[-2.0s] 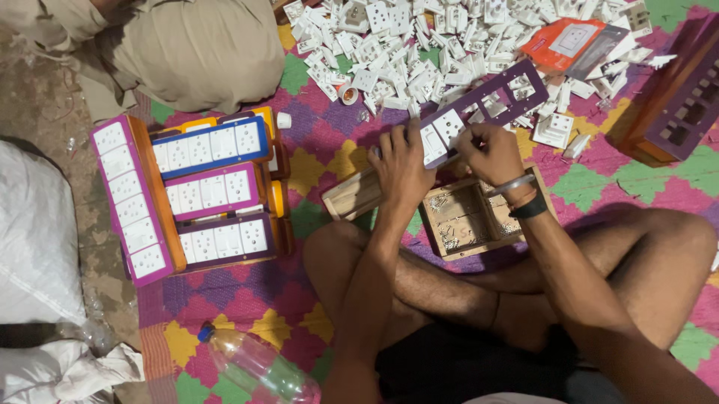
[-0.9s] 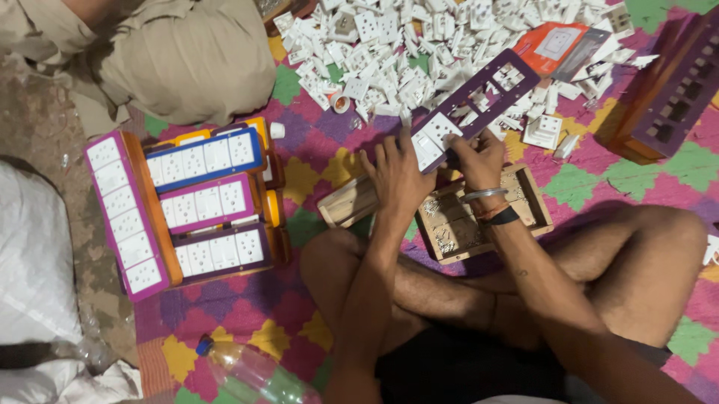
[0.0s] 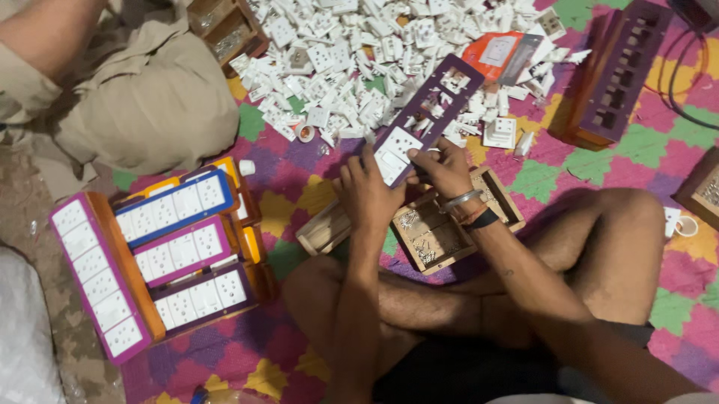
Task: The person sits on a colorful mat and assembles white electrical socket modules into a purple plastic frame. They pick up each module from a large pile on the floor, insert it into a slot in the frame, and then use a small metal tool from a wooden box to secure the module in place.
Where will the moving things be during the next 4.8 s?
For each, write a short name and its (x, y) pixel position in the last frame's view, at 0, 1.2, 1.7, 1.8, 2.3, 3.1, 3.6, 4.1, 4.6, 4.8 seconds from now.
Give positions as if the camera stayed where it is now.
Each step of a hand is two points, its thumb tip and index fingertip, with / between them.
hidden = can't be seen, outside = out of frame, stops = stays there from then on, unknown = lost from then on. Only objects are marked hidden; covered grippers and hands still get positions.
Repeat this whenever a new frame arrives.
purple plastic socket frame: (424, 121) (386, 122) (387, 127) (387, 128) (393, 136) (433, 127) (433, 137) (428, 140) (422, 119) (450, 125)
left hand: (405, 179)/(366, 142) (364, 174)/(342, 143) (367, 172)/(343, 144) (369, 174)/(341, 145) (376, 184)/(347, 151) (399, 181)/(374, 143) (406, 188)/(381, 141) (404, 185)/(382, 144) (398, 176)/(366, 140) (418, 179)/(393, 138)
right hand: (413, 154)/(415, 147) (413, 231)/(413, 223) (408, 247)/(400, 237) (411, 250)/(404, 240) (415, 254)/(403, 241) (440, 177)/(443, 173) (417, 140)/(421, 140) (419, 139)/(429, 135) (445, 120)/(454, 134) (460, 126)/(456, 141)

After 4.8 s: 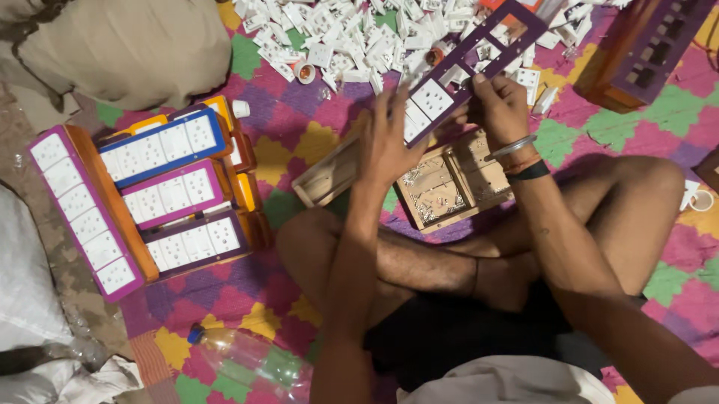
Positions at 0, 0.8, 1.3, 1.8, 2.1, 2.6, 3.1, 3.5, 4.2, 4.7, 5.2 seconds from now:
purple plastic socket frame: (467, 73) (401, 81) (398, 83) (401, 79) (402, 55) (402, 51) (401, 55) (401, 56) (397, 44) (399, 51) (405, 55)
left hand: (427, 133)/(403, 84) (404, 124)/(394, 79) (399, 124)/(386, 78) (402, 120)/(388, 75) (401, 120)/(390, 75) (400, 116)/(392, 72) (399, 119)/(391, 75) (400, 117)/(391, 75) (379, 119)/(377, 72) (377, 120)/(381, 69) (384, 124)/(387, 70)
right hand: (478, 75)/(472, 93) (481, 146)/(482, 139) (468, 173)/(464, 158) (472, 177)/(457, 155) (471, 179)/(458, 161) (472, 186)/(466, 172) (474, 192)/(469, 184) (472, 186)/(470, 178) (472, 131)/(471, 131) (422, 69)/(427, 62) (423, 75)/(430, 66)

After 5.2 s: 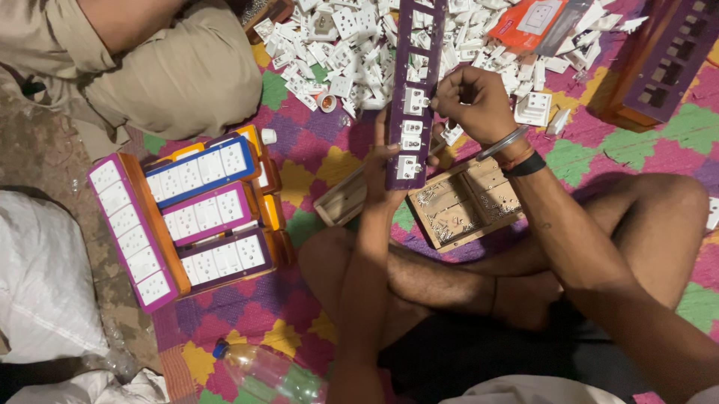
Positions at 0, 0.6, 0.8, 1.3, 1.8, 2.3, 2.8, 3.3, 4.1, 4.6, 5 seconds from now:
purple plastic socket frame: (416, 85) (406, 84) (398, 85) (404, 87) (404, 86) (401, 89) (405, 88) (415, 87) (426, 95) (432, 98) (431, 99)
left hand: (397, 148)/(400, 99) (382, 142)/(416, 123) (376, 139)/(410, 116) (378, 139)/(411, 117) (384, 138)/(417, 117) (382, 138)/(402, 109) (389, 136)/(393, 101) (397, 141)/(400, 106) (409, 144)/(409, 100) (416, 148)/(417, 103) (419, 147)/(418, 104)
right hand: (435, 102)/(441, 94) (438, 122)/(434, 113) (442, 128)/(428, 110) (458, 144)/(445, 131) (493, 212)/(497, 205) (490, 209)/(485, 198) (489, 203)/(481, 197) (495, 167)/(493, 171) (462, 114)/(458, 116) (437, 106)/(436, 96) (436, 104)/(437, 97)

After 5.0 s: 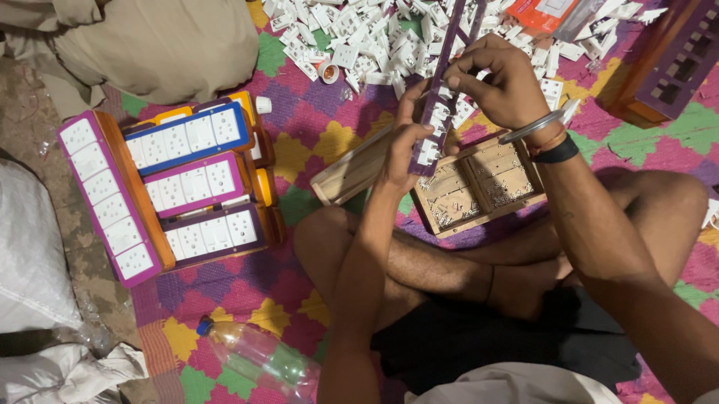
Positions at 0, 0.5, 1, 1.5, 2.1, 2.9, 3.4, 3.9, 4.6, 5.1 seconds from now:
purple plastic socket frame: (445, 76) (445, 77) (441, 73) (442, 77) (439, 76) (443, 77) (455, 67) (457, 66) (465, 72) (462, 68)
left hand: (428, 127)/(429, 81) (424, 127)/(425, 85) (422, 125)/(422, 84) (423, 126)/(425, 85) (423, 127)/(422, 87) (428, 129)/(427, 90) (436, 131)/(434, 90) (439, 129)/(439, 83) (448, 134)/(448, 86) (449, 134)/(441, 82)
right hand: (450, 82)/(451, 74) (448, 77)/(452, 75) (438, 83)/(444, 77) (439, 84)/(447, 76) (439, 89)/(444, 84) (441, 91)/(443, 84) (458, 70)/(459, 72) (460, 65)/(476, 66) (469, 71)/(484, 67) (487, 59)/(483, 64)

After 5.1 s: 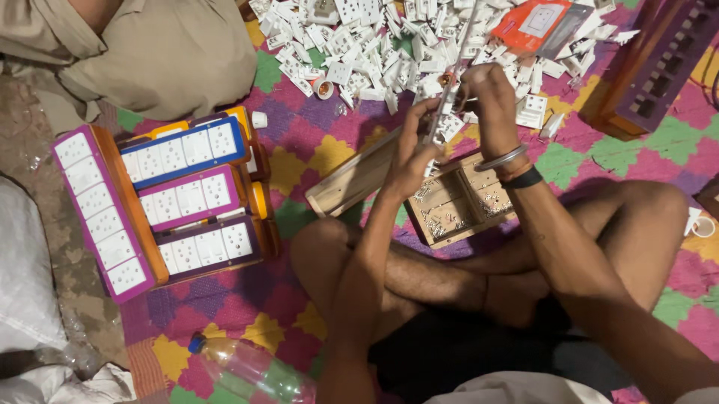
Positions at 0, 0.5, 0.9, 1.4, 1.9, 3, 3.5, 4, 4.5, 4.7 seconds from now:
purple plastic socket frame: (452, 84) (412, 74) (402, 73) (409, 77) (432, 84) (442, 103) stops
white socket module: (449, 127) (449, 127) (447, 128) (453, 114) (474, 110) (435, 107) stops
left hand: (440, 147)/(432, 97) (404, 141)/(366, 96) (391, 138)/(354, 92) (395, 145)/(362, 93) (400, 152)/(379, 93) (405, 161)/(391, 103) stops
right hand: (475, 76)/(472, 81) (481, 68)/(467, 81) (453, 120)/(446, 111) (446, 126)/(448, 102) (478, 110)/(482, 92) (447, 224)/(435, 203) (439, 219)/(435, 202) (439, 223)/(427, 202) (435, 231)/(425, 213) (437, 231)/(421, 203)

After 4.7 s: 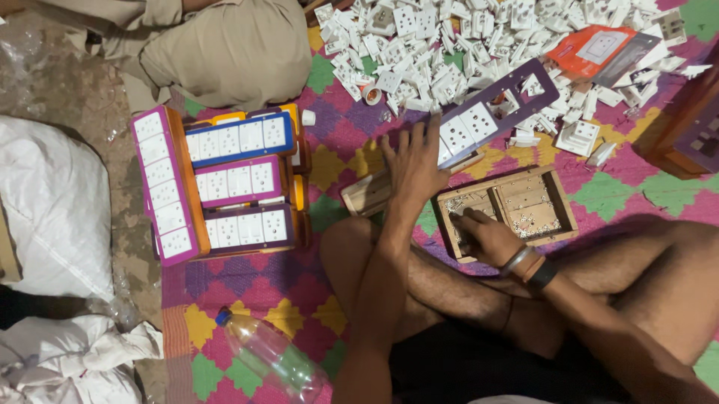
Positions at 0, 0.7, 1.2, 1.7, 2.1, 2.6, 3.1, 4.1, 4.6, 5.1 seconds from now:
purple plastic socket frame: (486, 118) (485, 120) (482, 121) (488, 117) (485, 117) (490, 118) (485, 100) (488, 111) stops
white socket module: (479, 121) (478, 124) (477, 124) (478, 121) (477, 121) (479, 121) (476, 106) (479, 116) stops
right hand: (465, 246)/(453, 216) (459, 233)/(457, 219) (463, 235)/(461, 222) (500, 174)/(497, 169) (493, 134)/(492, 132) (493, 130)/(494, 135) (473, 203)/(474, 200) (469, 228)/(470, 215) (466, 239)/(454, 219) (475, 238)/(473, 233)

